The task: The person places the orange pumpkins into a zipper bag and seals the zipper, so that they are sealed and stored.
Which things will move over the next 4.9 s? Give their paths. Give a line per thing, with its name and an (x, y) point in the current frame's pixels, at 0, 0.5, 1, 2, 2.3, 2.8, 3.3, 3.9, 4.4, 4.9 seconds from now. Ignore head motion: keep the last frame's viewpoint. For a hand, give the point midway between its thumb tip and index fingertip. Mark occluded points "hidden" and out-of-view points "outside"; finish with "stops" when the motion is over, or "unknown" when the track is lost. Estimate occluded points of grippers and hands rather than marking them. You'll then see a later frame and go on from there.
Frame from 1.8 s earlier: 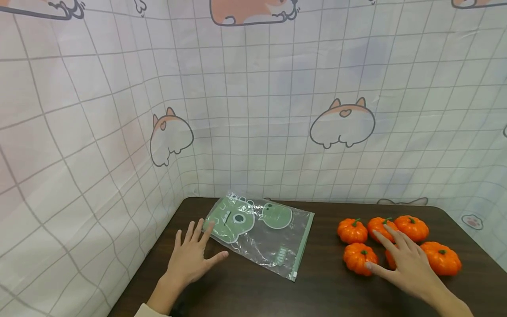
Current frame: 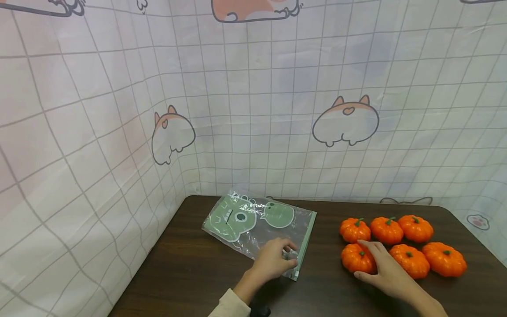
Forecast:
clear zipper bag with green cartoon print: (261, 230) (260, 230) (261, 230) (259, 228) (259, 227) (258, 225) (258, 225) (262, 223) (269, 223) (275, 220)
small orange pumpkin: (358, 259) (350, 252) (341, 240) (324, 231) (327, 232) (326, 232) (323, 233) (317, 236) (315, 238) (311, 245)
left hand: (294, 252) (297, 258) (296, 261) (279, 261) (277, 253) (280, 252) (279, 249) (283, 247) (288, 245) (290, 241)
right hand: (349, 253) (342, 245) (335, 234) (318, 225) (320, 225) (320, 225) (316, 227) (311, 230) (309, 233) (305, 238)

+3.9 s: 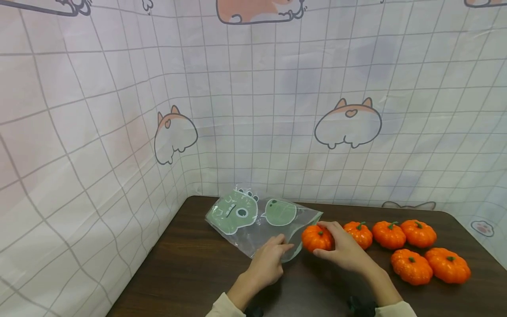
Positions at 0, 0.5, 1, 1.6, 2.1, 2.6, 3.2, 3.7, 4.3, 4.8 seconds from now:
clear zipper bag with green cartoon print: (263, 225) (270, 224) (276, 221) (282, 219) stops
small orange pumpkin: (318, 239) (316, 241) (312, 247) (314, 245) (316, 246) (313, 249) (307, 251) (303, 248) stops
left hand: (284, 250) (289, 247) (290, 244) (290, 242) (284, 243) (282, 238) stops
right hand: (312, 233) (310, 236) (305, 241) (311, 237) (313, 238) (308, 245) (305, 246) (309, 243) (313, 245) (331, 231)

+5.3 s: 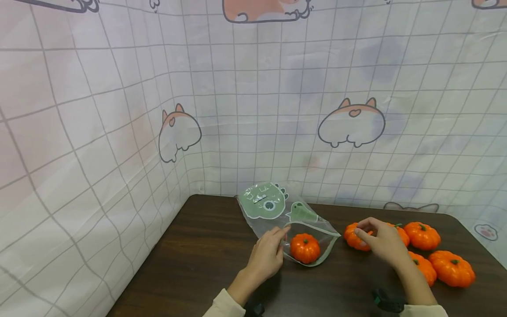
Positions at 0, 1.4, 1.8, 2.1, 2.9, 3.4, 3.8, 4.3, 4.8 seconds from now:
small orange pumpkin: (357, 236) (359, 237) (357, 239) (356, 241) (355, 241) (359, 238) (359, 228) (345, 233) (334, 256)
right hand: (349, 226) (354, 228) (350, 234) (349, 237) (349, 239) (351, 234) (351, 224) (340, 230) (328, 254)

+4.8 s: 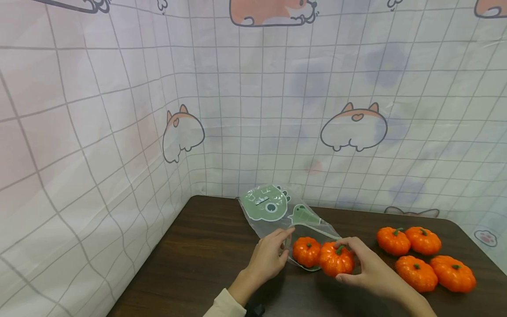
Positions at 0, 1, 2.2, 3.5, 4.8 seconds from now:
small orange pumpkin: (336, 259) (314, 263) (303, 251) stops
right hand: (330, 256) (309, 259) (297, 249) (298, 246) (346, 222)

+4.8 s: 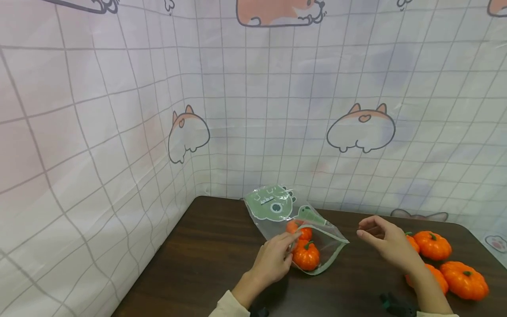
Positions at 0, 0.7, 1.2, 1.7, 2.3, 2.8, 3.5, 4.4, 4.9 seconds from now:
small orange pumpkin: (428, 279) (428, 279) (428, 279) (425, 276) (418, 277) (413, 278) (405, 277) (383, 271) (368, 272)
right hand: (353, 225) (406, 241) (416, 256) (415, 262) (408, 268) (401, 267) (395, 268) (373, 263) (361, 263)

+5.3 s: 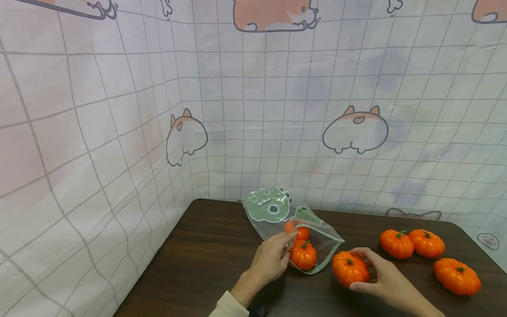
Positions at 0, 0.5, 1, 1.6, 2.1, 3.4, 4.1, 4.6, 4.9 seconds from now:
small orange pumpkin: (350, 269) (337, 269) (326, 268) (316, 263) (310, 259) (302, 254) stops
right hand: (345, 262) (332, 263) (321, 262) (311, 257) (305, 253) (295, 248) (295, 248) (298, 247) (302, 248)

